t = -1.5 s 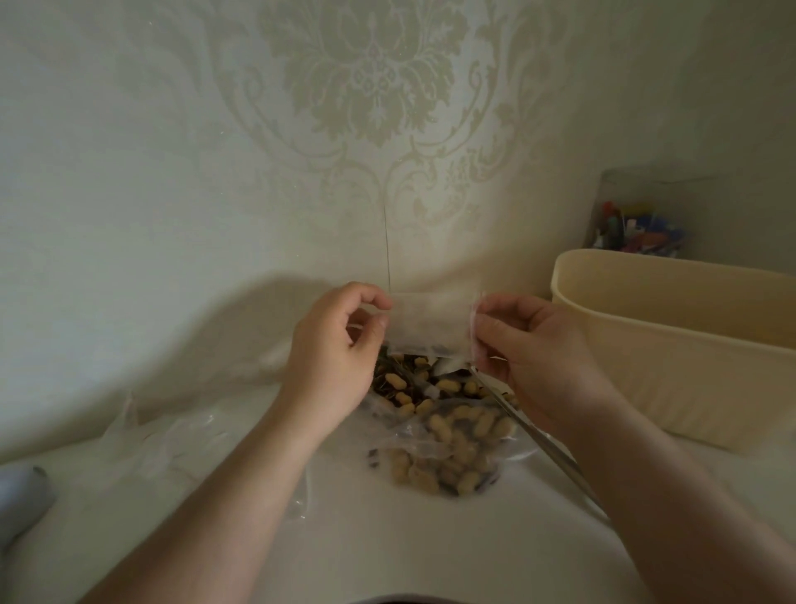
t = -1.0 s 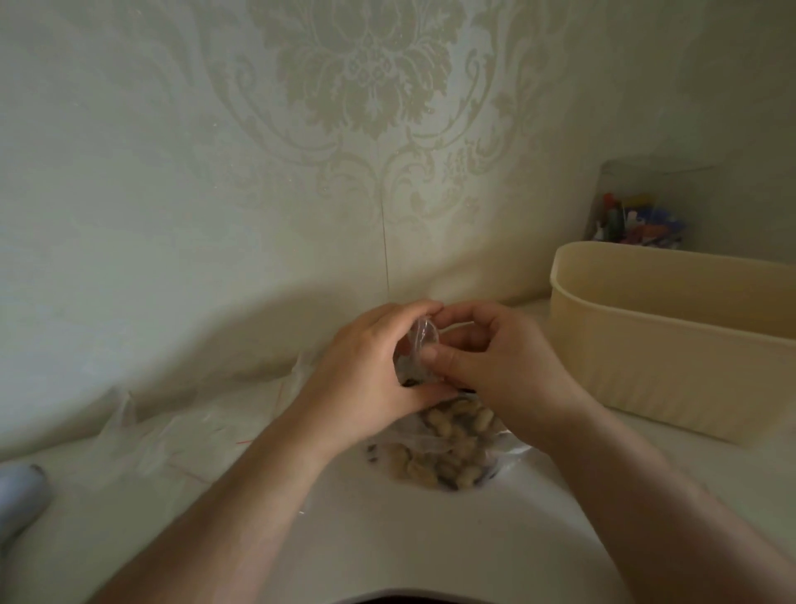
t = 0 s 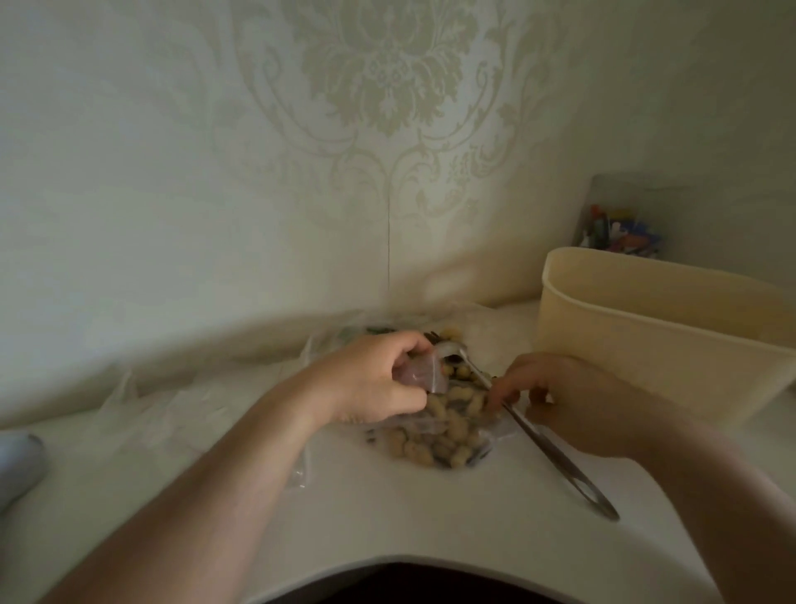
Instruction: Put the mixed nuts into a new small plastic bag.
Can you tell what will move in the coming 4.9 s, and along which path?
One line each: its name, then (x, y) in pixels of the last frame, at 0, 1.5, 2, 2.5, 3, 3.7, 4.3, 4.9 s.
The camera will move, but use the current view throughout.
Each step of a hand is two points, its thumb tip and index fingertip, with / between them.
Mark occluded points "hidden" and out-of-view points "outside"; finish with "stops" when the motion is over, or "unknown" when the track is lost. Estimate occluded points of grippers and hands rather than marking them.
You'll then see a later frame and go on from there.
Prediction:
small clear zip bag: (422, 372) (429, 420) (413, 424) (410, 368) (394, 334) (404, 346) (416, 349) (408, 346)
long metal ladle: (535, 432) (537, 339) (533, 322) (526, 331) (541, 287) (569, 257) (560, 264) (561, 270)
left hand: (425, 396)/(441, 360) (440, 470)/(415, 416) (398, 476)/(403, 424) (417, 426)/(426, 389) (411, 366)/(416, 307) (432, 369)/(415, 323) (443, 365)/(425, 337) (441, 373)/(411, 331)
right hand: (533, 409)/(481, 409) (519, 329)/(537, 371) (517, 323)/(532, 357) (512, 328)/(500, 363) (534, 280)/(515, 302) (544, 254)/(528, 281) (537, 263)/(522, 285) (539, 268)/(522, 291)

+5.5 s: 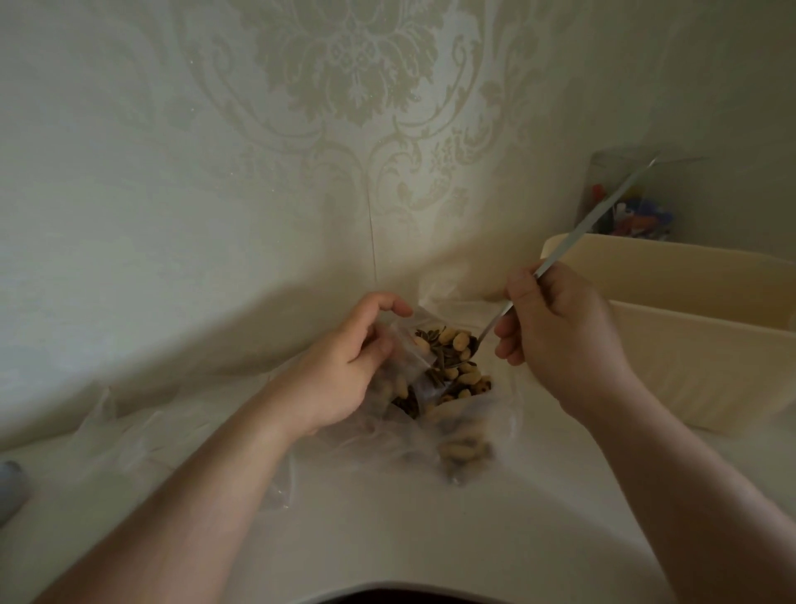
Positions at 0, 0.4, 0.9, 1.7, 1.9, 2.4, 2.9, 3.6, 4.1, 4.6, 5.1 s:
small clear zip bag: (400, 355) (407, 371) (400, 381) (408, 382) (402, 382) (394, 385) (393, 390) (404, 385) (393, 380) (387, 373) (366, 387)
left hand: (389, 334)/(412, 315) (388, 346)/(427, 349) (389, 368)/(410, 369) (410, 355)/(419, 348) (403, 359)/(422, 343) (390, 364)/(412, 361) (391, 369)/(410, 363) (400, 353)/(409, 349) (388, 340)/(400, 343) (379, 334)/(400, 333) (382, 344)/(378, 374)

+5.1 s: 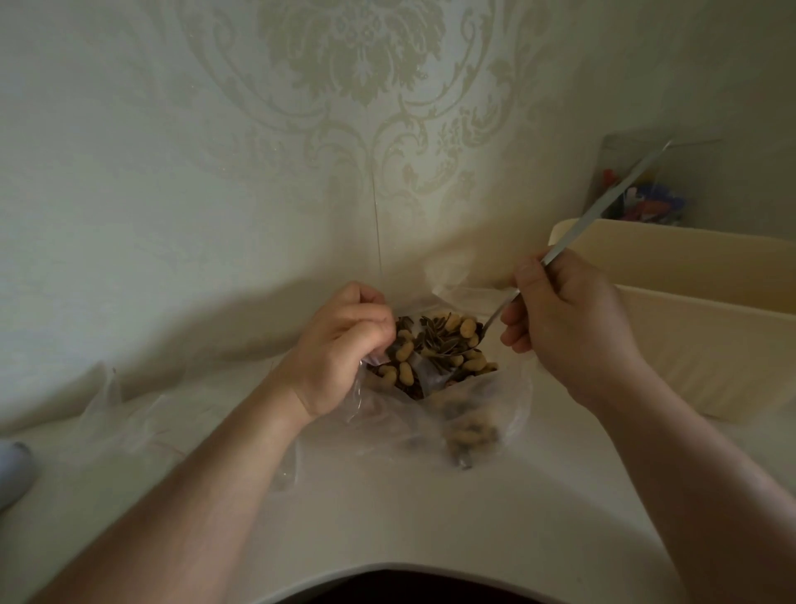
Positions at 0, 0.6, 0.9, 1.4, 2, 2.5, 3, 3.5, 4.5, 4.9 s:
small clear zip bag: (371, 371) (384, 372) (406, 373) (411, 370) (414, 381) (403, 339) (407, 333) (409, 337) (407, 346) (406, 344)
long metal ladle: (550, 255) (530, 268) (511, 309) (492, 333) (478, 351) (500, 308) (528, 283) (554, 255) (551, 267) (519, 253)
left hand: (387, 329)/(384, 359) (405, 332)/(412, 326) (432, 337)/(433, 335) (435, 330)/(436, 324) (453, 371)/(402, 359) (430, 345)/(403, 287) (423, 358)/(418, 300) (437, 353)/(413, 295) (445, 365)/(413, 311) (440, 355)/(404, 304)
right hand: (527, 257)/(513, 285) (501, 273)/(491, 286) (460, 320)/(460, 321) (441, 343)/(441, 332) (436, 361)/(440, 353) (451, 322)/(449, 310) (520, 269)/(509, 302) (550, 245)/(529, 269) (544, 261)/(520, 282) (511, 252)/(488, 277)

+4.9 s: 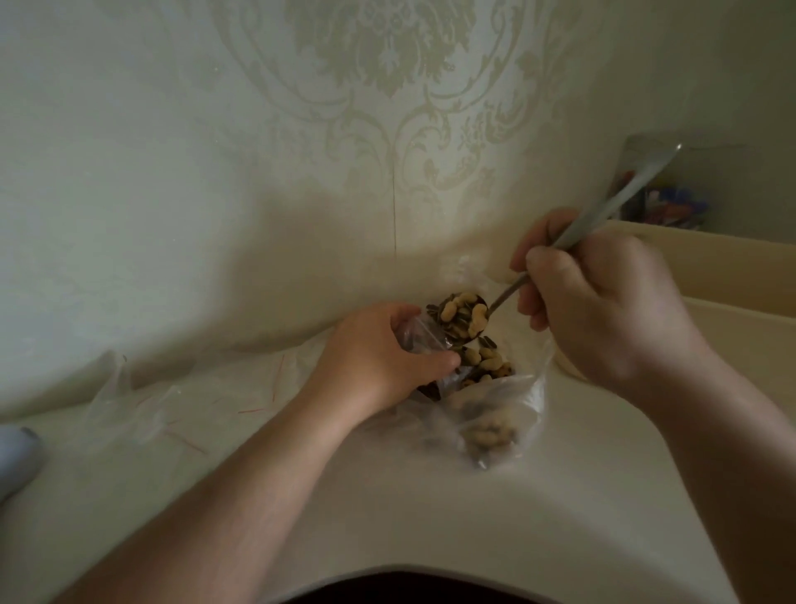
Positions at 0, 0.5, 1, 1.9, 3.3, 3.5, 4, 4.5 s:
small clear zip bag: (422, 342) (423, 329) (420, 328) (400, 311) (376, 320) (376, 325) (370, 331) (372, 332)
long metal ladle: (550, 253) (516, 205) (501, 225) (551, 240) (507, 290) (494, 290) (472, 280) (455, 333)
left hand: (457, 355)/(420, 302) (460, 347)/(432, 302) (454, 344)/(400, 263) (434, 309)/(371, 247) (400, 294)/(394, 297) (401, 298)/(395, 308) (399, 303)/(391, 320) (397, 302)/(394, 312)
right hand: (540, 251)/(516, 276) (505, 208)/(491, 242) (497, 225)/(487, 261) (547, 238)/(521, 264) (495, 280)/(498, 328) (475, 283)/(490, 331) (452, 247)/(456, 300) (458, 292)/(443, 338)

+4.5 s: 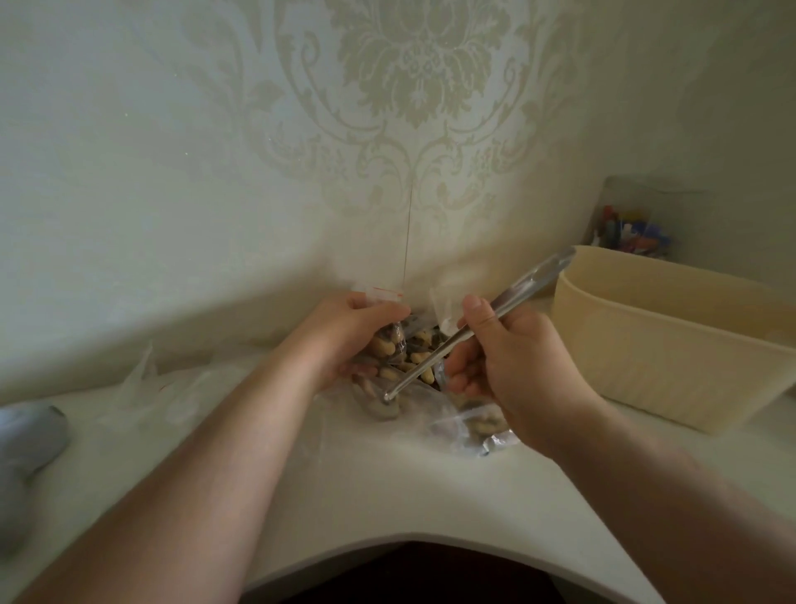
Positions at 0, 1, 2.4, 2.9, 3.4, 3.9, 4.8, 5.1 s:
small clear zip bag: (386, 331) (385, 337) (398, 321) (414, 333) (420, 340) (424, 342) stops
long metal ladle: (466, 333) (568, 290) (513, 325) (553, 315) (572, 290) (563, 242) (513, 234) (511, 246)
large plastic bag of mixed nuts: (438, 394) (447, 383) (440, 373) (458, 386) stops
left hand: (410, 305)/(406, 315) (397, 329)/(398, 331) (391, 294)/(399, 303) (445, 340)/(409, 302) (448, 369)/(431, 313) (448, 358)/(440, 346) (456, 357)/(440, 338) (455, 357)/(435, 326)
right hand: (471, 298)/(455, 337) (575, 266)/(558, 288) (491, 316)/(489, 348) (540, 297)/(531, 327) (558, 273)/(549, 307) (553, 226)/(540, 254) (497, 230)/(492, 261) (498, 239)/(495, 269)

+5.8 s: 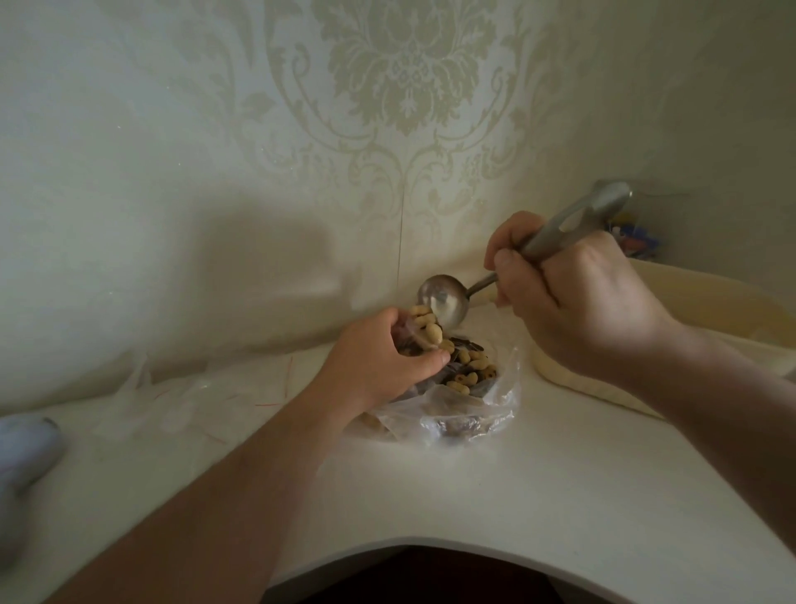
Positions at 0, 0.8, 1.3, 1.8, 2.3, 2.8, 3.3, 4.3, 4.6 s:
small clear zip bag: (420, 339) (404, 339) (410, 336) (420, 328) (449, 342) (441, 359) (449, 364) (448, 346) (449, 345)
long metal ladle: (524, 257) (533, 349) (571, 424) (571, 424) (571, 424) (571, 424) (571, 424) (571, 424) hidden
left hand: (447, 353)/(422, 329) (411, 366)/(427, 316) (433, 346)/(419, 298) (455, 339)/(424, 318) (470, 349)/(462, 336) (442, 328)/(449, 356) (447, 340)/(451, 362) (455, 325)/(454, 332) (457, 334)/(457, 319)
right hand: (503, 248)/(501, 281) (532, 346)/(518, 348) (570, 433)/(512, 399) (426, 338)/(424, 321) (470, 313)/(470, 314) (448, 333)/(444, 350) (447, 338)/(445, 353) (467, 306)/(451, 320) (468, 310)/(459, 308)

